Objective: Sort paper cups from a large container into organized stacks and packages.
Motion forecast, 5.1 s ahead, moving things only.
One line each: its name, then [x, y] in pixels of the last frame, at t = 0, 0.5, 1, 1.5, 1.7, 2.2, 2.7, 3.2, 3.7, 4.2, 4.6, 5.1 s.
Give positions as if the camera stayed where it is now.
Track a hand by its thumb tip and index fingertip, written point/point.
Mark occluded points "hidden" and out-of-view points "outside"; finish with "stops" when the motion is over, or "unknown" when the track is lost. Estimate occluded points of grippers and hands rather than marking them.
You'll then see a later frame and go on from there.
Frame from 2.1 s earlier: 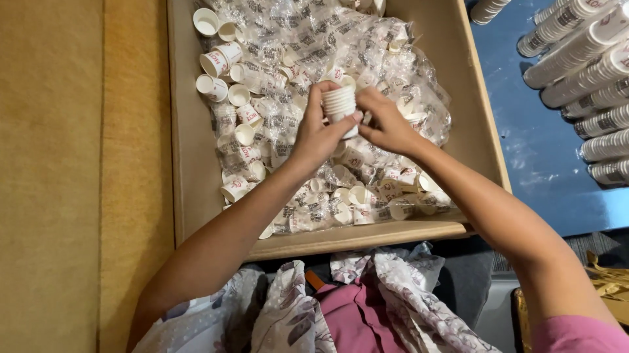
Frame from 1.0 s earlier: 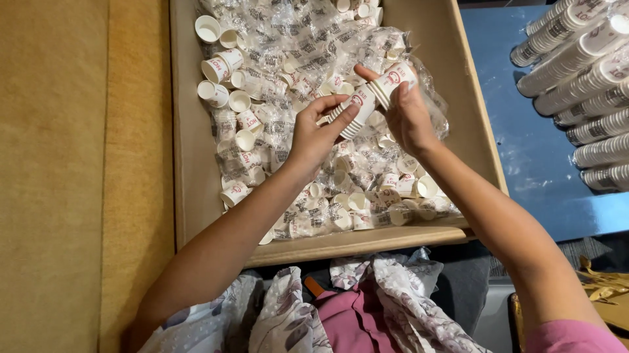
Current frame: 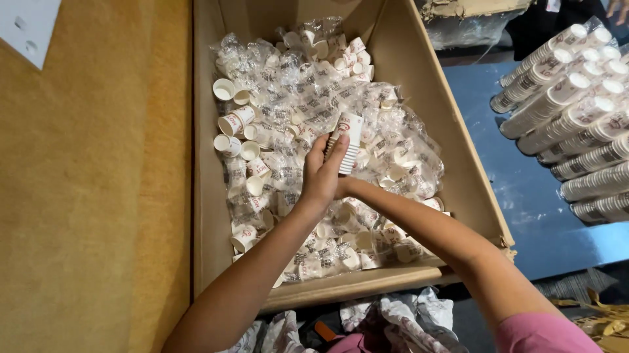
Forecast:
tall stack of paper cups: [344, 143] [352, 150] [350, 153] [344, 156] [332, 148] [329, 161] [327, 163] [351, 170] [324, 140] [335, 133] [340, 138] [358, 161]
short stack of paper cups: hidden hidden hidden [376, 92] [362, 101] [338, 122] [331, 128] hidden hidden hidden hidden hidden
short stack of paper cups: hidden hidden hidden [376, 139] [367, 151] [354, 173] [354, 176] [378, 119] [326, 117] hidden hidden hidden
left hand: [343, 140]/[347, 141] [353, 144]/[356, 141] [351, 146]/[353, 143] [348, 149]/[348, 144] [332, 141]/[335, 137] [329, 136]/[324, 124] [317, 131]/[326, 132] [351, 159]/[348, 158] [323, 139]/[317, 119] [329, 134]/[319, 113] [335, 137]/[325, 115] [356, 154]/[351, 135]
right hand: [314, 203]/[307, 191] [311, 217]/[303, 198] [340, 187]/[331, 172] [370, 149]/[368, 107] [364, 161]/[356, 117] [353, 181]/[339, 140] [354, 184]/[333, 148] [380, 132]/[374, 106] [359, 140]/[358, 111] [300, 205]/[291, 191] [305, 186]/[298, 180] [386, 120]/[394, 100]

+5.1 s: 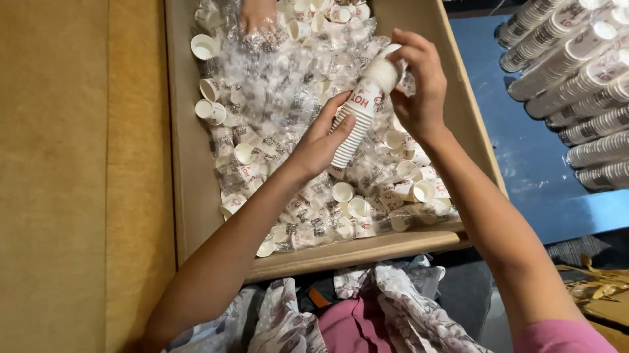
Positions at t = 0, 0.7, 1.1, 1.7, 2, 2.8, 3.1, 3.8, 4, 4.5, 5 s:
tall stack of paper cups: [354, 124] [324, 105] [328, 109] [338, 109] [338, 107] [345, 95] [354, 105] [362, 105] [367, 113] [343, 115] [357, 111]
few nested paper cups: [383, 69] [323, 66] hidden hidden hidden hidden hidden hidden hidden hidden hidden
bunch of nested paper cups: hidden hidden hidden hidden hidden [421, 68] [414, 78] [399, 95] [411, 73] [394, 82] [437, 52]
left hand: [351, 115]/[348, 93] [326, 114]/[298, 75] [333, 117]/[307, 80] [343, 121]/[319, 81] [341, 120]/[318, 79] [343, 114]/[325, 70] [349, 122]/[336, 78] [352, 124]/[344, 81] [358, 130]/[354, 86] [341, 118]/[328, 83] [349, 130]/[346, 79]
right hand: [386, 74]/[396, 49] [332, 191]/[318, 188] [308, 183]/[302, 179] [329, 213]/[319, 197] [336, 189]/[323, 179] [457, 51]/[427, 58] [441, 63]/[414, 68] [408, 86]/[391, 88] [426, 66]/[411, 61] [392, 91]/[389, 85] [457, 34]/[438, 33]

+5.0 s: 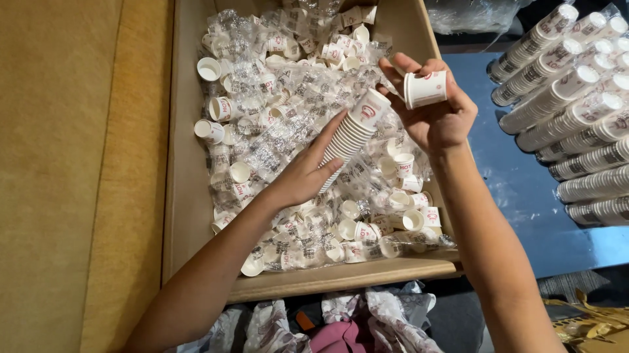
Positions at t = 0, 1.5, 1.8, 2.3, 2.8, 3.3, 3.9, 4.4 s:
tall stack of paper cups: [349, 139] [552, 169] [555, 216] [556, 224] [607, 251] [607, 251] [607, 251] [594, 255]
clear printed plastic sleeve: hidden hidden hidden [368, 199] [436, 224] [528, 293] [601, 325] outside
left hand: [342, 155]/[341, 108] [340, 239]/[344, 203] [338, 222]/[344, 196] [335, 218]/[346, 220] [426, 194]/[425, 191] [543, 231]/[549, 226] [567, 244]/[557, 247] [599, 240]/[617, 215]
right hand: [444, 75]/[426, 73] [494, 205]/[523, 158] [512, 234]/[535, 209] [501, 234]/[527, 220] [571, 264]/[602, 254] [625, 274]/[601, 247] outside outside

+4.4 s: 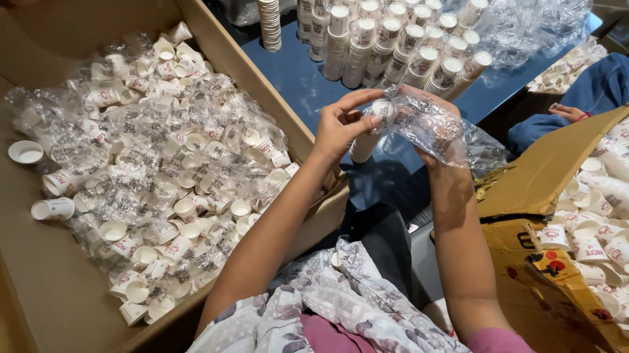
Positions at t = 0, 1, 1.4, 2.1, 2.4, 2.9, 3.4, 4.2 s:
tall stack of paper cups: [370, 130] [378, 126] [386, 133] [400, 152] [410, 176] [391, 213] [407, 231] [392, 207]
clear printed plastic sleeve: [437, 132] [388, 112] [390, 125] [400, 151] [411, 176] [389, 216] [404, 235] [388, 217]
left hand: [378, 118]/[379, 94] [355, 147]/[360, 131] [372, 159]/[372, 150] [370, 176]/[373, 165] [369, 184]/[374, 168] [368, 189]/[385, 164] [384, 169]/[409, 154] [390, 162]/[396, 175]
right hand: [408, 104]/[403, 89] [381, 138]/[373, 129] [392, 145]/[387, 136] [395, 168]/[401, 166] [396, 178]/[395, 176] [399, 182]/[392, 173] [425, 172]/[420, 174] [407, 164]/[407, 162]

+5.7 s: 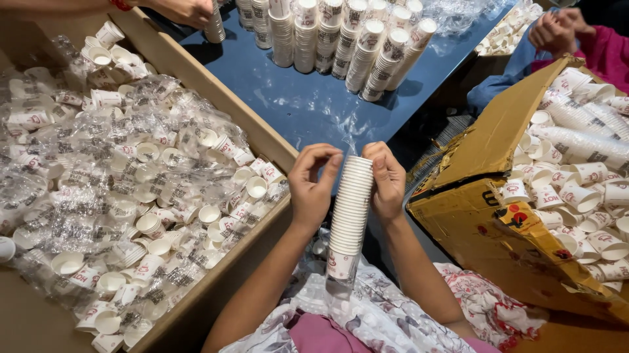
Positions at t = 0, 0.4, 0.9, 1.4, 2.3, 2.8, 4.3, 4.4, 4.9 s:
tall stack of paper cups: [350, 218] [351, 224] [351, 234] [355, 233] [355, 211] [370, 101] [365, 75] stops
clear printed plastic sleeve: [348, 229] [351, 231] [352, 239] [356, 235] [357, 213] [370, 101] [365, 75] stops
left hand: [334, 154]/[333, 150] [340, 160]/[348, 170] [367, 172]/[345, 190] [336, 159]/[350, 174] [306, 154]/[313, 154] [317, 161]/[306, 148] [128, 246]/[135, 241] [65, 219]/[47, 208] [123, 215]/[78, 203]
right hand: [378, 158]/[368, 174] [364, 164]/[354, 178] [365, 162]/[359, 164] [364, 162]/[351, 171] [322, 182]/[341, 160] [349, 126]/[371, 120] [322, 99]/[325, 94] [276, 104]/[277, 97] [196, 212]/[184, 199]

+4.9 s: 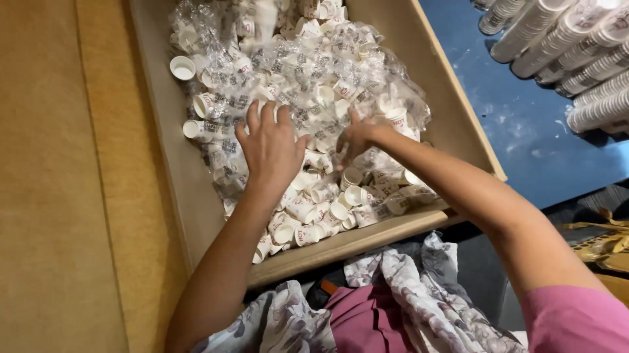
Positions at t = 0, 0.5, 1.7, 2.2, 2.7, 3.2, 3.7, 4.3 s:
short stack of paper cups: hidden hidden hidden [344, 97] [346, 121] [380, 77] [376, 88] [360, 106]
short stack of paper cups: hidden hidden hidden [321, 114] [317, 139] [314, 138] [316, 138] [317, 133]
left hand: [306, 139]/[282, 111] [308, 140]/[288, 112] [322, 147]/[305, 124] [317, 135]/[292, 99] [323, 125]/[322, 109] [307, 119]/[315, 115] [302, 112]/[312, 116] [307, 116]/[307, 105]
right hand: [345, 164]/[338, 146] [334, 93]/[340, 94] [301, 154]/[295, 138] [333, 130]/[328, 102] [334, 156]/[327, 122] [358, 107]/[359, 73] [358, 121]/[351, 79] [341, 141]/[337, 100]

